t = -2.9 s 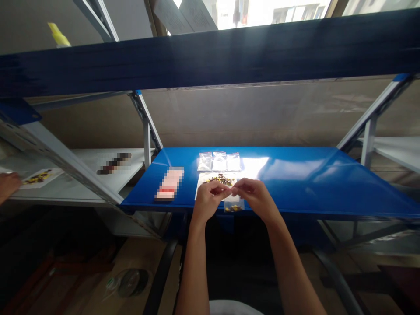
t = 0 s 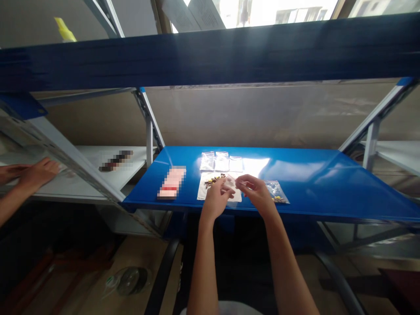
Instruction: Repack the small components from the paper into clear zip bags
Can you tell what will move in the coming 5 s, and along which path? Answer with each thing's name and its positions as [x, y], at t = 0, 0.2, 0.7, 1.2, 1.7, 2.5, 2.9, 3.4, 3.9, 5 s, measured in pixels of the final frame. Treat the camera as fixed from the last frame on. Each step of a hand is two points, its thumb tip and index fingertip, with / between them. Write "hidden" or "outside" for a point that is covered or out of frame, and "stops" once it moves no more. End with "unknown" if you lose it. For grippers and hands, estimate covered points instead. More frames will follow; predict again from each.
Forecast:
clear zip bag with components: [229, 186] [223, 197] [215, 193] [203, 195] [202, 196] [201, 194] [202, 191] [191, 193] [190, 194] [189, 197]
left hand: [233, 190]/[233, 180] [225, 196]/[220, 180] [221, 195]/[216, 181] [209, 198]/[203, 187] [214, 197]/[209, 186] [213, 195]/[206, 180] [211, 190]/[206, 175] [202, 191]/[191, 188] [201, 191]/[190, 187] [198, 190]/[190, 186]
right hand: [236, 185]/[236, 182] [228, 187]/[232, 191] [221, 186]/[219, 189] [218, 191]/[216, 193] [209, 190]/[207, 191] [207, 186]/[205, 182] [206, 184]/[202, 179] [206, 186]/[204, 187] [203, 180]/[202, 182] [208, 180]/[205, 182]

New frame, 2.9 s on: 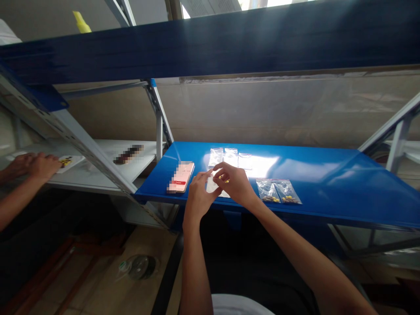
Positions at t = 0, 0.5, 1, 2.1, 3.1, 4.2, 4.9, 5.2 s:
clear zip bag with components: [211, 186] [201, 187] [200, 188] [199, 191] stops
left hand: [221, 186]/[216, 170] [212, 186]/[200, 182] [211, 185]/[199, 181] [208, 184]/[199, 180] [209, 184]/[205, 177] stops
right hand: [216, 179]/[212, 174] [215, 181]/[212, 182] [213, 175]/[212, 177] [216, 175]/[214, 177] [217, 175]/[215, 177] [213, 174]/[210, 174] [221, 185]/[219, 186] [221, 184]/[219, 186]

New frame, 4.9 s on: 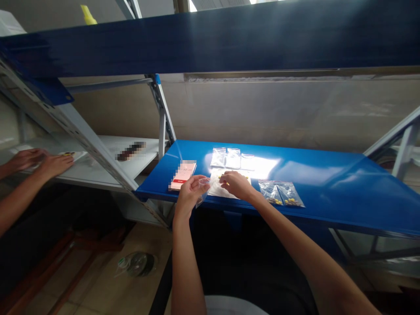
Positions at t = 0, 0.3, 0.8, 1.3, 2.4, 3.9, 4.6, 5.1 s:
clear zip bag with components: [201, 192] [203, 193] [202, 194] [203, 193] [203, 193] [219, 198] [246, 191] [249, 187]
left hand: [211, 184]/[206, 178] [213, 185]/[208, 179] [213, 185]/[208, 179] [213, 186]/[209, 179] [213, 186]/[209, 178] [220, 182]/[220, 176] [249, 193]/[245, 180] [245, 187]/[241, 181]
right hand: [223, 185]/[221, 186] [223, 184]/[221, 186] [225, 186]/[222, 186] [226, 188]/[223, 187] [225, 175]/[221, 177] [224, 191]/[227, 196] [255, 184]/[254, 180] [263, 178]/[263, 176]

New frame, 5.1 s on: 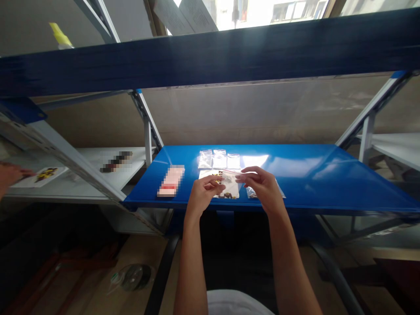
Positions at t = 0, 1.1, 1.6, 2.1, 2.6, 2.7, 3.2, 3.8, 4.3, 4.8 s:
clear zip bag with components: [229, 186] [263, 199] [295, 213] [303, 192] [291, 185] stops
clear zip bag: hidden hidden hidden hidden hidden [221, 159] [220, 159] [225, 159] [223, 183] [223, 191]
left hand: [227, 186]/[224, 180] [264, 191]/[262, 193] [289, 208]/[293, 209] [292, 183]/[297, 183] [283, 176]/[286, 169] [264, 172]/[265, 165] [215, 160]/[215, 151] [220, 158]/[221, 151] [223, 179]/[215, 167] [220, 185]/[217, 176]
right hand: [241, 176]/[242, 174] [265, 194]/[266, 197] [291, 206]/[294, 212] [301, 191]/[303, 194] [293, 185]/[298, 179] [284, 179]/[286, 171] [226, 158]/[227, 152] [227, 153]/[229, 149] [229, 181]/[228, 172] [232, 183]/[237, 187]

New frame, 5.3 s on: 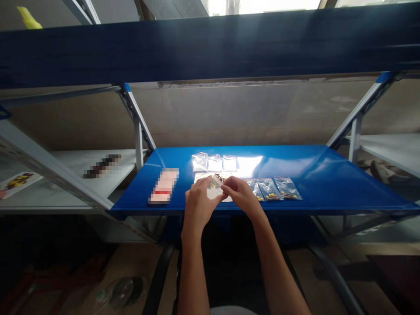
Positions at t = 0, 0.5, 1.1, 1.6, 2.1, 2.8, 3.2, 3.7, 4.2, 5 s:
clear zip bag: [216, 190] [214, 192] [203, 198] [202, 206] [203, 203] [199, 200] [199, 199] [201, 197] [196, 198] [200, 199]
left hand: [222, 193]/[214, 177] [222, 193]/[214, 177] [215, 196]/[210, 185] [216, 197]/[212, 187] [215, 196]/[211, 184] [209, 193]/[205, 184] [211, 193]/[206, 183] [210, 191]/[205, 181] stops
right hand: [221, 186]/[224, 189] [217, 188]/[221, 194] [220, 186]/[219, 189] [219, 183]/[216, 187] [216, 177]/[211, 181] [222, 171]/[217, 173] [205, 180]/[203, 181] [209, 176]/[205, 179] [219, 176]/[217, 178] [205, 181]/[203, 184]

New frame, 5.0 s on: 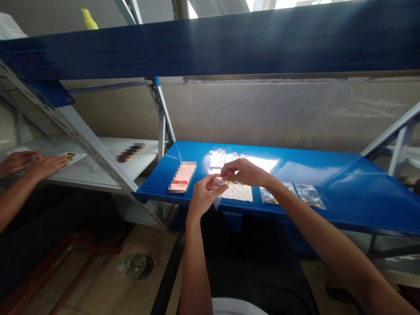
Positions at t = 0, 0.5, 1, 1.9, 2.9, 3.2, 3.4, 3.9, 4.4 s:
left hand: [228, 186]/[222, 176] [221, 183]/[216, 177] [217, 182]/[213, 177] [223, 185]/[217, 175] [224, 186]/[218, 177] [225, 185]/[220, 177] [223, 185]/[217, 176] [220, 185]/[214, 177] [228, 187]/[222, 176]

